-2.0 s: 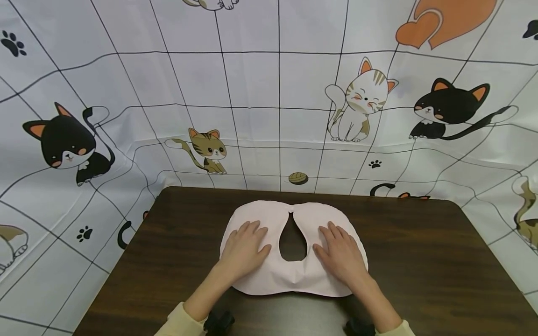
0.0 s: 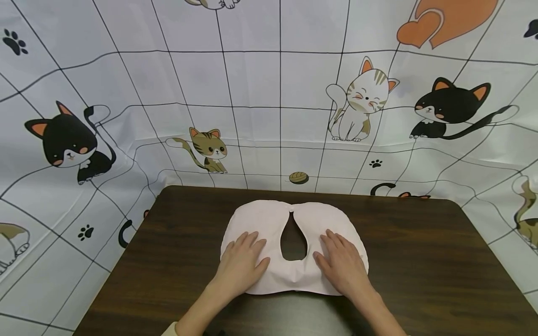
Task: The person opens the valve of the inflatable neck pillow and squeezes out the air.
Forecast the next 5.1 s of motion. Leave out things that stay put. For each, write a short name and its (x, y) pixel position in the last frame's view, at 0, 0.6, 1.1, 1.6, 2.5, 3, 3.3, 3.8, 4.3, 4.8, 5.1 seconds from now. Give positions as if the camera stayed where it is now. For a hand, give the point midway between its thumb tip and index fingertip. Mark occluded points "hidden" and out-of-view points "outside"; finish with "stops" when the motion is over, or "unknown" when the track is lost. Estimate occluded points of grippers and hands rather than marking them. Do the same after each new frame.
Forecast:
right hand: (315, 245) (314, 245) (316, 245) (319, 251) (316, 257) (317, 259) (316, 260) (314, 267) (315, 270) (316, 271) (309, 270)

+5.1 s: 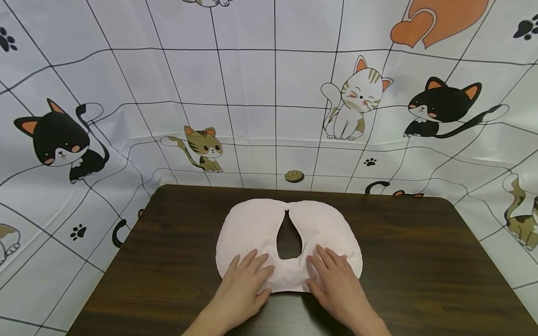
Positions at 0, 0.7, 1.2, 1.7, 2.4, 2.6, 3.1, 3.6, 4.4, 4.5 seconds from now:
left hand: (268, 277) (277, 290) (275, 289) (272, 255) (266, 214) (269, 213) (270, 213) (269, 214) (265, 211) (264, 211)
right hand: (305, 268) (291, 283) (291, 283) (298, 249) (307, 212) (302, 211) (298, 214) stops

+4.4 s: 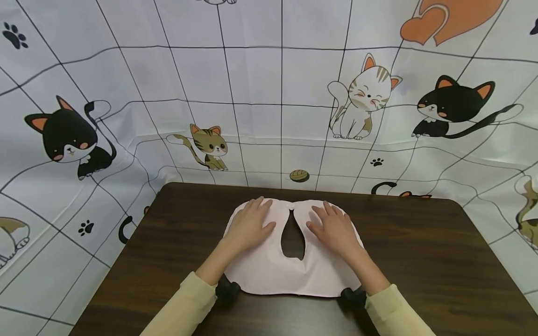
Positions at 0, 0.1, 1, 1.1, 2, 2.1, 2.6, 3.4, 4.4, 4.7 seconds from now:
left hand: (270, 211) (268, 210) (269, 222) (269, 222) (266, 224) (266, 227) (266, 235) (265, 234) (264, 244) (264, 245)
right hand: (307, 214) (307, 215) (309, 225) (308, 225) (312, 229) (314, 231) (313, 234) (313, 234) (313, 243) unknown

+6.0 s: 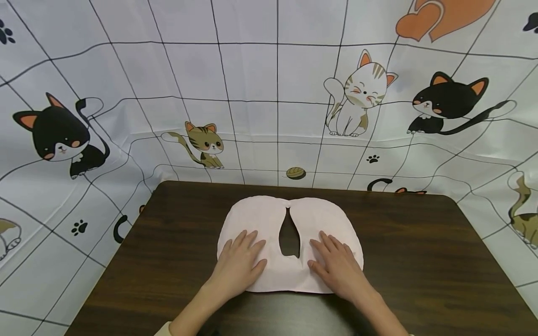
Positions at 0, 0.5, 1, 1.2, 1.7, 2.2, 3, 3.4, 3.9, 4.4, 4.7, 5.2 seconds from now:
left hand: (261, 249) (261, 253) (257, 252) (256, 252) (258, 260) (258, 264) (257, 269) (264, 272) (276, 284) (274, 287) (273, 260) (267, 205)
right hand: (307, 251) (308, 254) (308, 255) (308, 255) (306, 261) (305, 265) (307, 268) (302, 271) (291, 289) (291, 291) (291, 274) (300, 211)

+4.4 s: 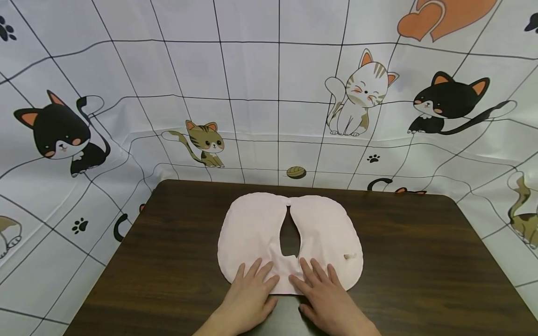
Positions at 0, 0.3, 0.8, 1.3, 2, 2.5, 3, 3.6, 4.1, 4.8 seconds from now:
left hand: (274, 286) (273, 259) (267, 204) (276, 204) (274, 209) (271, 208) (265, 216) (266, 218) (263, 218) (263, 234)
right hand: (292, 290) (291, 273) (301, 211) (299, 206) (296, 213) (300, 212) (307, 220) unknown

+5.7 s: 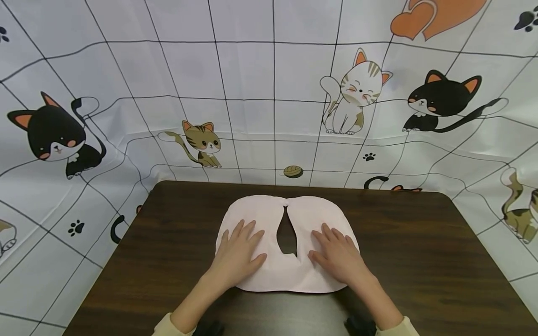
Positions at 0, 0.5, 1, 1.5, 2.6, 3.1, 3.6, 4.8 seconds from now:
left hand: (261, 243) (260, 250) (260, 251) (266, 263) (266, 269) (263, 264) (282, 283) (278, 267)
right hand: (309, 242) (313, 248) (314, 250) (306, 259) (308, 265) (311, 264) (299, 273) (297, 264)

